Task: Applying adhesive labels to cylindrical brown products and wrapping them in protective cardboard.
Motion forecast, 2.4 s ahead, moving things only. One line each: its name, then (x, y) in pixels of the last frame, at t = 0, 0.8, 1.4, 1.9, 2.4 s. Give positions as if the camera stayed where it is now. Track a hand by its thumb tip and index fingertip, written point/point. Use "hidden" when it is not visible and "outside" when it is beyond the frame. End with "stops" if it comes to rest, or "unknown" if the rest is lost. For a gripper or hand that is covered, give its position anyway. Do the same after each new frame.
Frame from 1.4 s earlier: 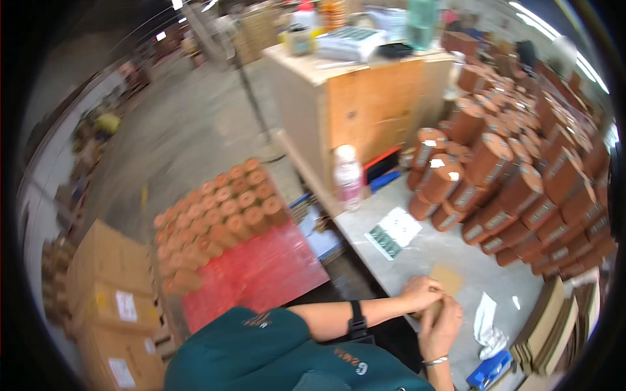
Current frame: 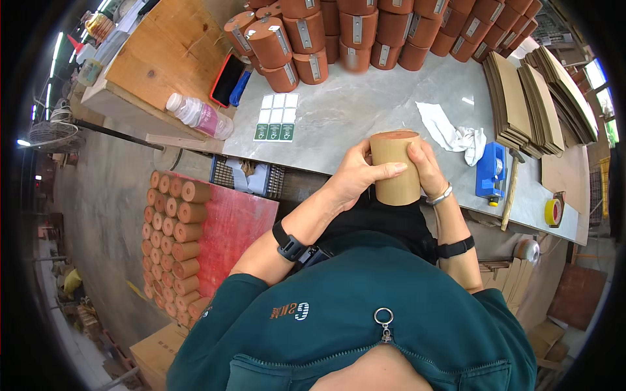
brown cylinder in cardboard wrap: (395, 167) (383, 148) (383, 152) (405, 182) (453, 173)
left hand: (401, 166)/(396, 142) (390, 181)/(372, 129) (385, 176)/(377, 133) (404, 183)/(430, 184) (456, 188)/(443, 156)
right hand: (409, 146)/(391, 138) (375, 177)/(387, 134) (379, 175)/(384, 141) (417, 194)/(413, 161) (450, 192)/(478, 162)

